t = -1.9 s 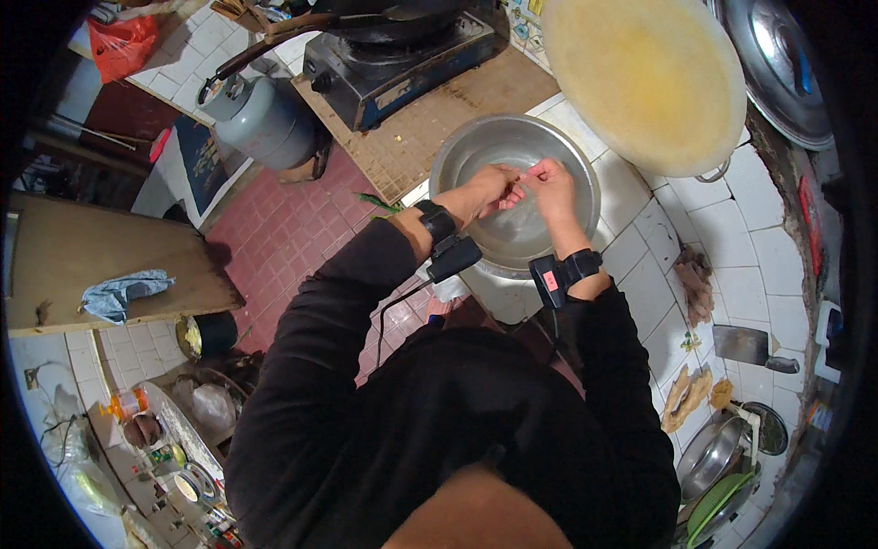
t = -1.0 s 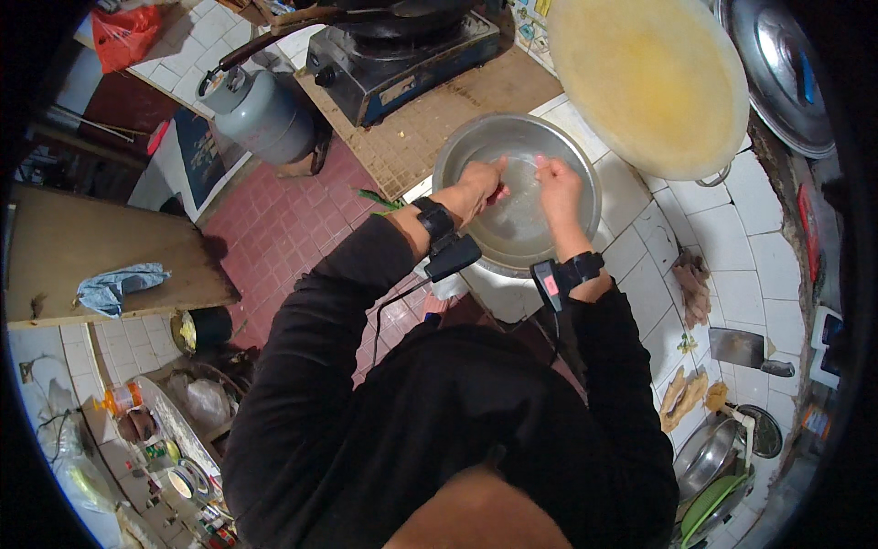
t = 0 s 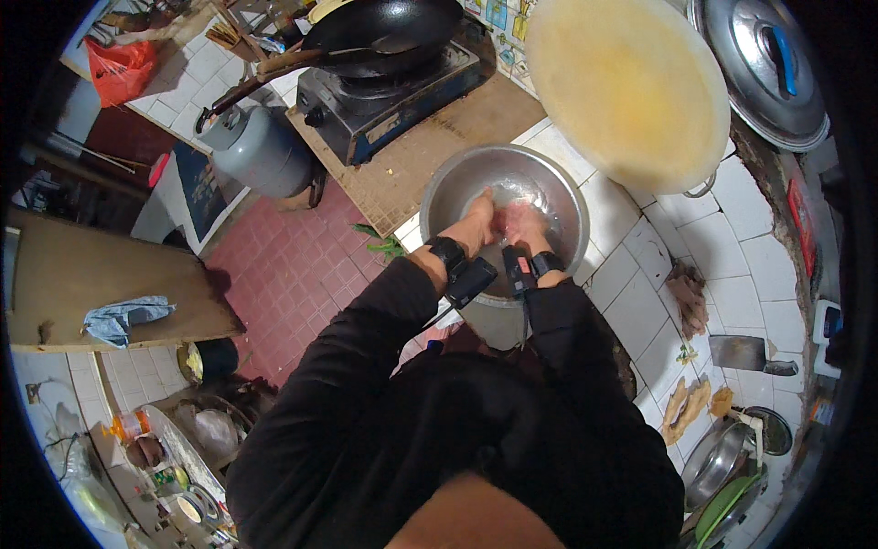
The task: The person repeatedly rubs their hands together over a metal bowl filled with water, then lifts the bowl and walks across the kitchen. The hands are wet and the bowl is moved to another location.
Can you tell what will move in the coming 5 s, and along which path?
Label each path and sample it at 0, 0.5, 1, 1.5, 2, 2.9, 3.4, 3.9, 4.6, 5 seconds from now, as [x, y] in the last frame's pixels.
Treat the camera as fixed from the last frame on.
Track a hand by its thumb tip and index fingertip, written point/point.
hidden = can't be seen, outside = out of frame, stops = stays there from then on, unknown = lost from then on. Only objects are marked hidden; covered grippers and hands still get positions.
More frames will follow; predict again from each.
stainless steel bowl: [505, 224] [505, 224] [505, 224] [505, 224] [505, 224] [505, 224] [504, 224] [504, 222] [506, 223] [530, 253]
left hand: [493, 189]/[506, 202] [498, 186]/[510, 194] [487, 242]/[492, 219] [513, 217]/[512, 200] [499, 189]/[510, 199] [458, 229]/[468, 208] [434, 203]/[424, 179] [438, 210]/[439, 186] [439, 219]/[436, 209] [449, 234]/[450, 228]
right hand: [527, 192]/[515, 197] [496, 183]/[497, 186] [503, 193]/[495, 202] [520, 185]/[517, 183] [499, 191]/[493, 196] [507, 241]/[516, 227] [500, 196]/[532, 195] [447, 209]/[440, 215] [568, 239]/[593, 219] [553, 304]/[547, 302]

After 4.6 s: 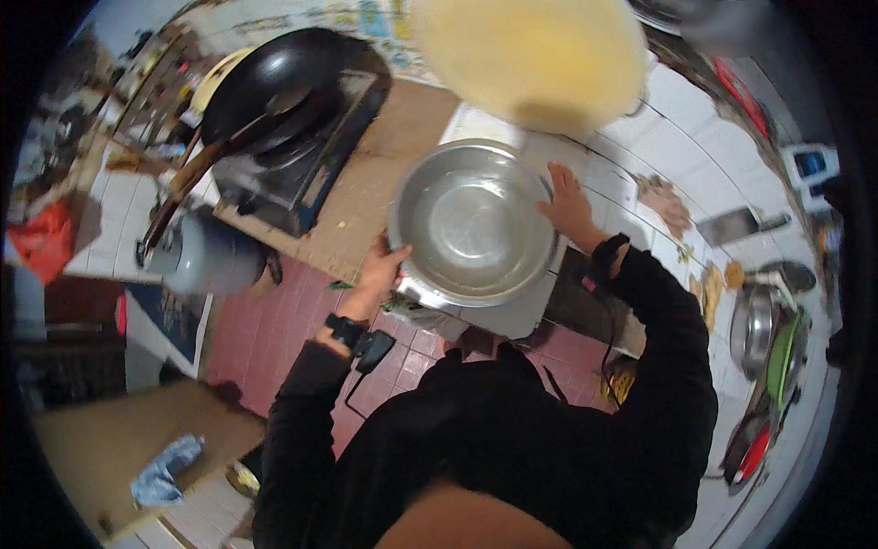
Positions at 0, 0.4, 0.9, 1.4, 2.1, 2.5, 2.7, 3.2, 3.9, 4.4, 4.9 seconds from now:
stainless steel bowl: [473, 222] [511, 241] [623, 370] [628, 450] [571, 502] [594, 487] [601, 476] [593, 465] [570, 462] [558, 406] [341, 394]
left hand: [409, 248]/[399, 238] [426, 259]/[423, 251] [565, 338]/[557, 337] [596, 366]/[594, 367] [600, 371]/[586, 378] [604, 373]/[590, 379] [593, 358]/[577, 369] [581, 348]/[575, 356] [577, 366]/[571, 369] [396, 416]/[401, 427] unknown
right hand: [534, 207]/[547, 177] [548, 273]/[542, 273] [629, 398]/[624, 398] [600, 478]/[596, 477] [533, 519]/[531, 518] [559, 507]/[557, 504] [565, 499]/[562, 497] [556, 484]/[553, 482] [547, 493]/[545, 492] [580, 439]/[577, 438] [398, 407]/[400, 401]

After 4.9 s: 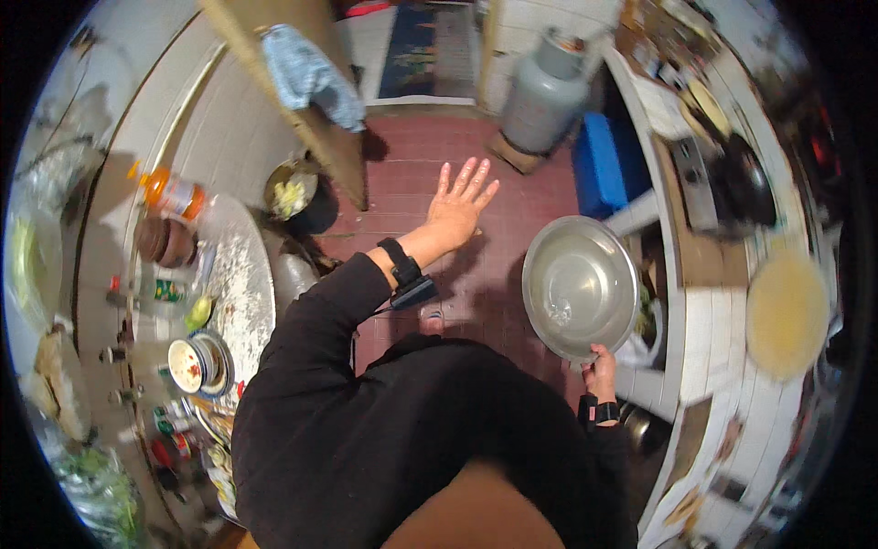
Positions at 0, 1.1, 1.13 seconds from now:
stainless steel bowl: [582, 288] [424, 23] [425, 20]
right hand: [594, 343]/[593, 342] [460, 36]/[456, 33] [459, 32]/[454, 29]

